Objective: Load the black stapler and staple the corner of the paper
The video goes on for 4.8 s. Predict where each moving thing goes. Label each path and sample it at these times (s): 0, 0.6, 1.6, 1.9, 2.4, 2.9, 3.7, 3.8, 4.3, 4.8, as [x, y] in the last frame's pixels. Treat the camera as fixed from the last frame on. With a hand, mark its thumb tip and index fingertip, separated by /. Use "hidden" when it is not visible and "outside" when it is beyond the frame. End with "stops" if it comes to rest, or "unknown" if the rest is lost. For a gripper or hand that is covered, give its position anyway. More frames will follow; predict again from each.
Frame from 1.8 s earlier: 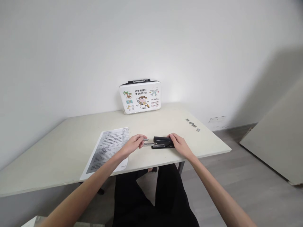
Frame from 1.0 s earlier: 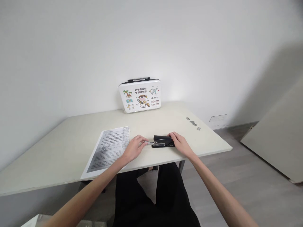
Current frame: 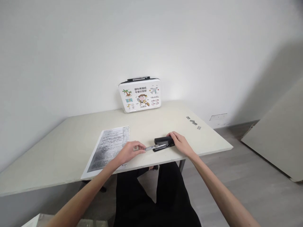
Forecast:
black stapler: [163, 143] [165, 145] [163, 147] [164, 147] [164, 147] [160, 148] stops
printed paper: [107, 149] [107, 149] [113, 156] [126, 156] [132, 157] [134, 157] [136, 155] stops
left hand: [146, 151]/[146, 150] [160, 149]/[155, 149] [128, 173]/[136, 160] [144, 173]/[153, 160] [154, 174]/[161, 161] [153, 173]/[160, 158] [154, 172]/[161, 157] stops
right hand: [171, 133]/[167, 138] [172, 133]/[168, 138] [163, 148]/[163, 144] [162, 149]/[163, 145] [164, 137]/[163, 133] [151, 138]/[151, 139] [152, 138]/[152, 139] [152, 138]/[152, 139] [153, 139]/[154, 142] [153, 139]/[155, 142]

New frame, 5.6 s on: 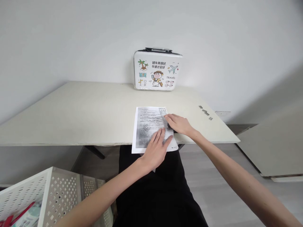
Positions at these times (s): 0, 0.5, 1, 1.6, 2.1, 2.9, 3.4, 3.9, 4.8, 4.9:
black stapler: [171, 127] [171, 127] [180, 126] [172, 127] [179, 124] [197, 110] [200, 110] [189, 113] [164, 123] [164, 124]
printed paper: [152, 129] [153, 129] [152, 129] [147, 128] [140, 126] [171, 113] [188, 106] [188, 111] stops
left hand: [163, 148]/[173, 137] [163, 148]/[172, 136] [163, 148]/[172, 136] [151, 147]/[167, 136] [155, 149]/[158, 133] unknown
right hand: [166, 116]/[164, 120] [165, 118]/[163, 119] [164, 121]/[161, 118] [166, 121]/[161, 117] [181, 126]/[182, 123] [200, 113]/[200, 112] [202, 113]/[202, 112] [191, 116]/[192, 115] [176, 120]/[169, 122] [177, 120]/[170, 123]

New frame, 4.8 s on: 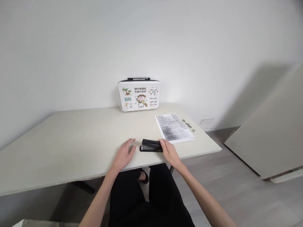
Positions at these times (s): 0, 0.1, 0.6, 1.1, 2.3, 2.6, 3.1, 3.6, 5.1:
black stapler: [151, 146] [152, 146] [153, 146] [153, 148] [145, 147] [153, 146] [149, 141] [127, 128] [117, 125]
single strip of staples: hidden hidden hidden hidden [127, 146] hidden hidden hidden [163, 139]
left hand: [136, 146]/[136, 140] [135, 146]/[136, 140] [127, 140]/[131, 140] [122, 140]/[128, 140] [127, 143]/[129, 142] [131, 143]/[133, 139] [137, 148]/[140, 141] [130, 146]/[133, 145] [138, 148]/[139, 144]
right hand: [162, 141]/[156, 144] [162, 141]/[157, 145] [162, 141]/[160, 146] [162, 142]/[160, 147] [154, 150]/[142, 152] [163, 149]/[153, 146] [150, 144]/[150, 138] [127, 130]/[129, 125] [166, 140]/[165, 139]

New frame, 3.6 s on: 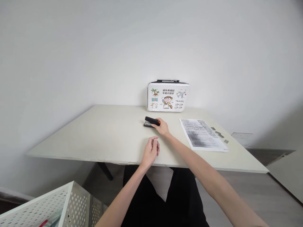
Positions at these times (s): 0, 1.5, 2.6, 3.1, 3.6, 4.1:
black stapler: [152, 122] [143, 119] stops
single strip of staples: hidden [195, 138] [235, 140] [234, 143] stops
left hand: [158, 138]/[159, 139] [166, 142]/[166, 139] [133, 138]/[131, 132] stops
right hand: [152, 125]/[154, 121] [195, 140]/[193, 139] [235, 143]/[233, 144] [233, 146]/[231, 146] stops

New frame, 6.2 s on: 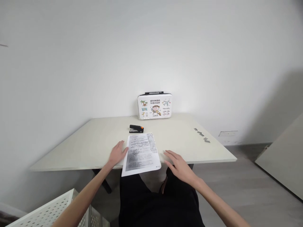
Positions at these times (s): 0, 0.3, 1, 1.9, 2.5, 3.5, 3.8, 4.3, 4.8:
printed paper: [141, 153] [136, 153] [132, 151] stops
bunch of staple strips: [201, 134] [201, 134] [201, 134] [203, 133] [191, 128] [145, 127] [145, 127] [148, 130] [148, 130]
right hand: [166, 162]/[163, 153] [183, 146]/[181, 145] [188, 147]/[185, 146] [200, 141]/[209, 135] [187, 128]/[189, 124] [144, 122]/[142, 125] [144, 120]/[143, 124] [153, 121]/[149, 123] [167, 129]/[164, 131]

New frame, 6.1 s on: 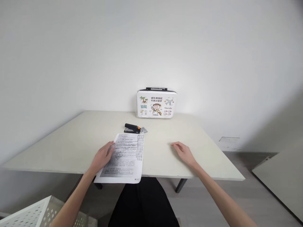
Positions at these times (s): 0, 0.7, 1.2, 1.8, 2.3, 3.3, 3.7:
black stapler: [132, 129] [132, 129] [131, 131] [153, 139] [172, 156] stops
left hand: [114, 148]/[115, 143] [108, 146]/[112, 145] [108, 147]/[111, 146] [109, 147]/[112, 147] [110, 147]/[112, 146] [142, 154]/[140, 144] [151, 155]/[150, 144]
right hand: [174, 145]/[171, 146] [156, 139]/[154, 138] [133, 133]/[133, 128] [155, 140]/[155, 137] [177, 156]/[175, 152] [184, 149]/[178, 149] [184, 149]/[178, 149]

